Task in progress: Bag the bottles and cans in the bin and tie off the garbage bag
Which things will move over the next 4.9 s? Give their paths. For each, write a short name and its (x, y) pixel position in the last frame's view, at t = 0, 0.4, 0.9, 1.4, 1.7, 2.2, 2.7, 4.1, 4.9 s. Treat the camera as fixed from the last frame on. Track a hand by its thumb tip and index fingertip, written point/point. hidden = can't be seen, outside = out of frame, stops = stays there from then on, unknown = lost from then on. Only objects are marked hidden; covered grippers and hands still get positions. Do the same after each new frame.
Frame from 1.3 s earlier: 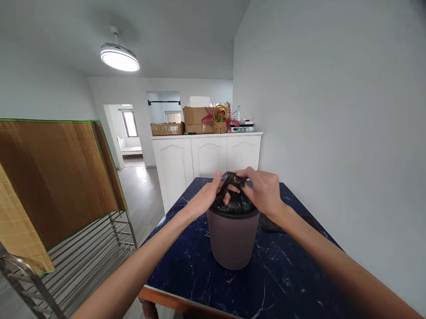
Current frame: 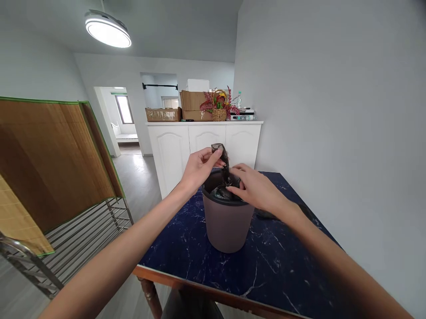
mauve plastic waste bin: (228, 220) (228, 220) (228, 220) (227, 210) (229, 207) (229, 206) (227, 203) (232, 205) (232, 205)
filled black garbage bag: (225, 186) (231, 177) (278, 206) (331, 237) (317, 237) (319, 253) stops
left hand: (226, 149)/(223, 160) (196, 152)/(201, 155) (207, 185)/(206, 176) (222, 207)/(216, 197) (229, 205)/(219, 197) (231, 203)/(221, 196) (233, 200)/(223, 194) (188, 241)/(187, 227) (188, 240)/(188, 226)
right hand: (228, 188)/(223, 179) (233, 159)/(237, 164) unknown

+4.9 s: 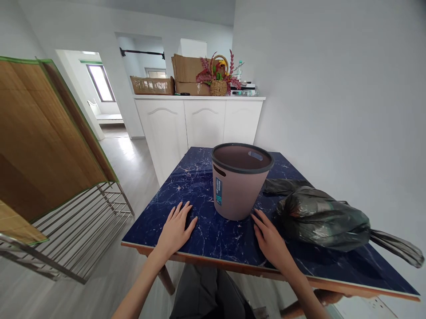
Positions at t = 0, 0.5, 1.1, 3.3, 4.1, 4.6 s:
empty black garbage bag: (285, 187) (285, 189) (271, 200) (184, 210) (183, 169) (194, 183)
right hand: (253, 225)/(249, 214) (256, 197)/(258, 190) (255, 223)/(253, 212) (230, 155)/(230, 141) (229, 122)/(230, 106) (210, 125)/(210, 104)

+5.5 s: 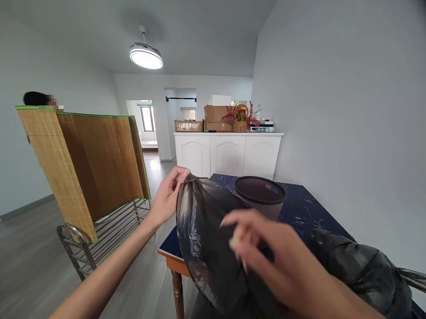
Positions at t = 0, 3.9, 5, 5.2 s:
empty black garbage bag: (213, 244) (251, 197) (259, 192) (261, 192)
left hand: (192, 174)/(188, 183) (249, 176)/(242, 175) (238, 173)/(242, 188) (234, 181)/(236, 193)
right hand: (224, 249)/(221, 224) (244, 189)/(243, 189) (274, 188)/(277, 197) (286, 192)/(290, 200)

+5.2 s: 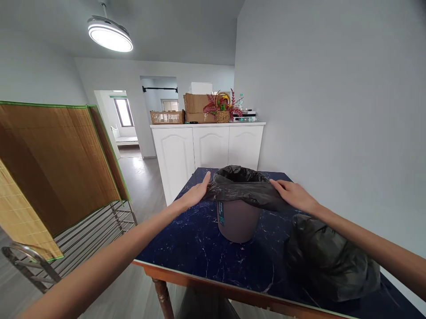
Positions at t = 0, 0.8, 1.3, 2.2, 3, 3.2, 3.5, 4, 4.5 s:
mauve plastic waste bin: (238, 218) (238, 218) (238, 218) (244, 212) (279, 198) stops
empty black garbage bag: (242, 187) (241, 197) (245, 196) (252, 190) (289, 179) (289, 179) (290, 181) stops
left hand: (212, 177)/(217, 190) (207, 233)/(213, 219) (196, 233)/(197, 229) (196, 234)/(197, 234) (196, 233)/(198, 234) (197, 233)/(198, 234) (197, 233)/(198, 234) (198, 235)/(199, 230) (198, 237)/(200, 227)
right hand: (268, 184)/(272, 192) (265, 195)/(261, 200) (250, 166)/(245, 175) (264, 174)/(261, 169) (316, 187)/(317, 185) unknown

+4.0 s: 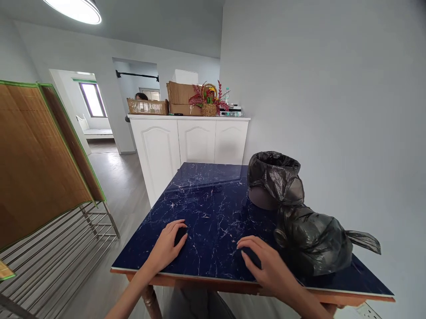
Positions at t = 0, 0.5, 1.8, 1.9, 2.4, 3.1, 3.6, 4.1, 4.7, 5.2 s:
filled black garbage bag: (314, 241) (314, 241) (314, 241) (314, 241) (314, 241) (269, 235) (204, 225) (212, 227) (208, 222) (211, 226)
left hand: (188, 234)/(188, 229) (188, 236)/(189, 225) (188, 236)/(189, 226) (188, 236)/(189, 225) (187, 236)/(189, 226) (187, 237)/(189, 227) (176, 234)/(177, 222) (206, 254)/(214, 229) (193, 245)/(197, 241) (176, 244)/(178, 246)
right hand: (246, 252)/(238, 249) (242, 247)/(236, 246) (242, 247)/(237, 249) (242, 247)/(237, 250) (290, 260)/(284, 252) (302, 258)/(297, 246) (239, 256)/(233, 243) (220, 270)/(223, 272) (214, 253)/(215, 257) (244, 232)/(242, 232)

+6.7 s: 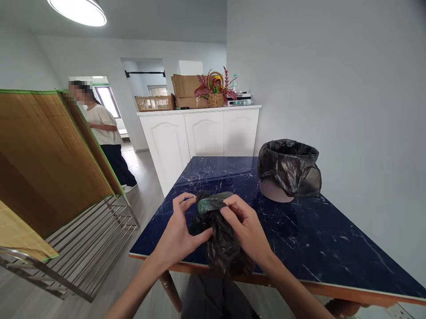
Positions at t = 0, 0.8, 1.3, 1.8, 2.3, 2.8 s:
filled black garbage bag: (223, 230) (219, 241) (214, 238) (220, 218) (220, 222) (216, 220)
clear bottle with teal cap: hidden hidden hidden (206, 207) (177, 178) (172, 173)
left hand: (206, 222)/(193, 200) (184, 235)/(190, 230) (202, 226)/(199, 210) (201, 213)/(199, 209) (159, 175)/(154, 166) (167, 158)/(161, 154)
right hand: (222, 207)/(222, 216) (258, 211)/(253, 215) (241, 204)/(238, 208) (250, 189)/(249, 194) (265, 215)/(261, 218) (261, 225)/(261, 222)

